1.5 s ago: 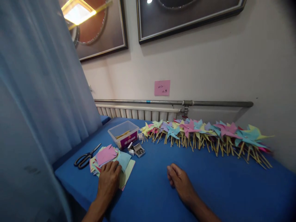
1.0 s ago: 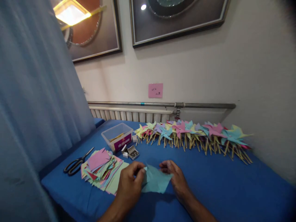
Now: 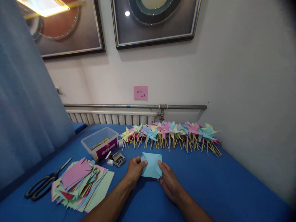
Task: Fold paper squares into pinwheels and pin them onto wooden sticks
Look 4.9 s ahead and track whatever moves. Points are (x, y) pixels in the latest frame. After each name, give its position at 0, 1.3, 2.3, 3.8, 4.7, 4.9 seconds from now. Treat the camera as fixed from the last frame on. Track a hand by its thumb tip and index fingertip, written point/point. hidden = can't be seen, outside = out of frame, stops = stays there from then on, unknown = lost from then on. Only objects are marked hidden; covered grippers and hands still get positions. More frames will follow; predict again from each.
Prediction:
light blue paper square: (152, 165) (158, 165) (159, 167) (156, 167) (151, 170) (150, 166)
left hand: (150, 161)/(146, 162) (148, 164)/(149, 158) (152, 169)/(153, 169) (152, 169)/(150, 171) (151, 166)/(146, 164) (150, 164)/(146, 161)
right hand: (156, 159)/(151, 160) (157, 162)/(156, 159) (157, 165)/(155, 161) (156, 168)/(156, 166) (154, 164)/(154, 160) (153, 165)/(151, 163)

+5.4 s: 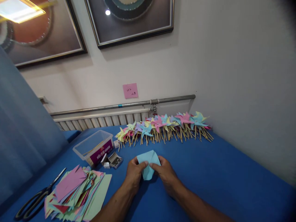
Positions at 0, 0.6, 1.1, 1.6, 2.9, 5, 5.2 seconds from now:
light blue paper square: (148, 163) (154, 158) (152, 158) (150, 159) (150, 160) (142, 157) (145, 157)
left hand: (149, 161)/(146, 159) (148, 167)/(153, 162) (150, 163)/(150, 167) (149, 163)/(147, 166) (143, 159)/(140, 158) (142, 155)/(142, 157) (144, 157)/(144, 157)
right hand: (150, 163)/(150, 158) (155, 158)/(154, 154) (153, 160)/(153, 156) (150, 162)/(151, 158) (152, 162)/(150, 157) (144, 166)/(142, 160) (146, 161)/(144, 159)

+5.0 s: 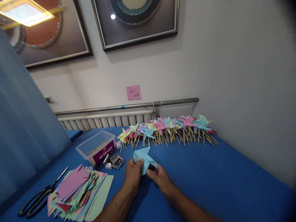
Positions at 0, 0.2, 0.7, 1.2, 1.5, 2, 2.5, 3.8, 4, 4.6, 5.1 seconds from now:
light blue paper square: (144, 159) (147, 159) (146, 159) (149, 161) (152, 161) (159, 157) (156, 159) (151, 161) (151, 161) (148, 171) (148, 172)
left hand: (145, 157)/(144, 159) (147, 159)/(147, 159) (147, 158)/(147, 158) (150, 160)/(148, 159) (151, 160)/(151, 161) (148, 167)/(154, 162) (150, 166)/(154, 167) (148, 164)/(148, 169) (146, 162)/(144, 162) (150, 172)/(147, 164) (150, 173)/(147, 165)
right hand: (147, 168)/(144, 162) (148, 163)/(147, 161) (148, 164)/(147, 158) (148, 162)/(147, 160) (151, 160)/(150, 160) (159, 155)/(158, 155) (155, 158)/(155, 158) (150, 162)/(150, 159) (150, 160)/(150, 159) (145, 170)/(148, 172) (146, 173)/(148, 172)

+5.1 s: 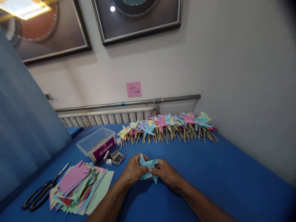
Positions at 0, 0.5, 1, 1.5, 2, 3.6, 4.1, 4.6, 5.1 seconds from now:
light blue paper square: (148, 168) (143, 157) (150, 158) (157, 158) (158, 163) (158, 157) (155, 157) stops
left hand: (150, 169)/(147, 162) (143, 156)/(139, 152) (151, 157)/(145, 155) (144, 158)/(147, 154) (152, 168)/(153, 164) (152, 163)/(155, 166) (151, 162)/(152, 168) (151, 163)/(153, 167) (150, 161)/(150, 169)
right hand: (146, 169)/(148, 168) (148, 161)/(144, 156) (149, 157)/(143, 155) (156, 154)/(155, 155) (156, 159)/(157, 160) (155, 156)/(155, 155) (153, 157)/(152, 158) (151, 158)/(151, 157) (150, 159)/(150, 157)

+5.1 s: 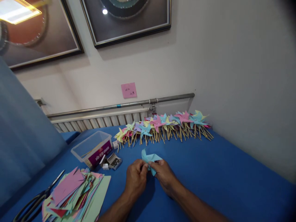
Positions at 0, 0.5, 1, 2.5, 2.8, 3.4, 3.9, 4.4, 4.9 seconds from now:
light blue paper square: (150, 160) (153, 158) (153, 158) (152, 156) (157, 153) stops
left hand: (146, 163)/(147, 171) (145, 163)/(147, 166) (148, 166)/(153, 167) (142, 161)/(143, 166) (156, 185)/(152, 186) (156, 185)/(156, 186) (155, 185)/(154, 186) (128, 160)/(127, 162) (115, 162)/(115, 163)
right hand: (146, 161)/(146, 159) (152, 154)/(151, 156) (152, 155)/(151, 156) (151, 155)/(151, 155) (155, 152)/(157, 152) (156, 152)/(156, 153) stops

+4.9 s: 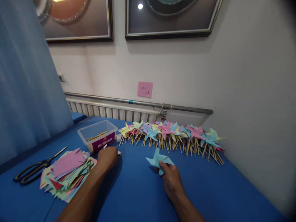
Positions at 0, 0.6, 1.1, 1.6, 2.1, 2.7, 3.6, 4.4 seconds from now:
left hand: (115, 154)/(115, 155) (113, 154)/(113, 156) (122, 154)/(122, 156) (133, 166)/(133, 170) (138, 167)/(136, 170) (135, 166)/(135, 170) (135, 168)/(138, 171) (133, 168)/(134, 172)

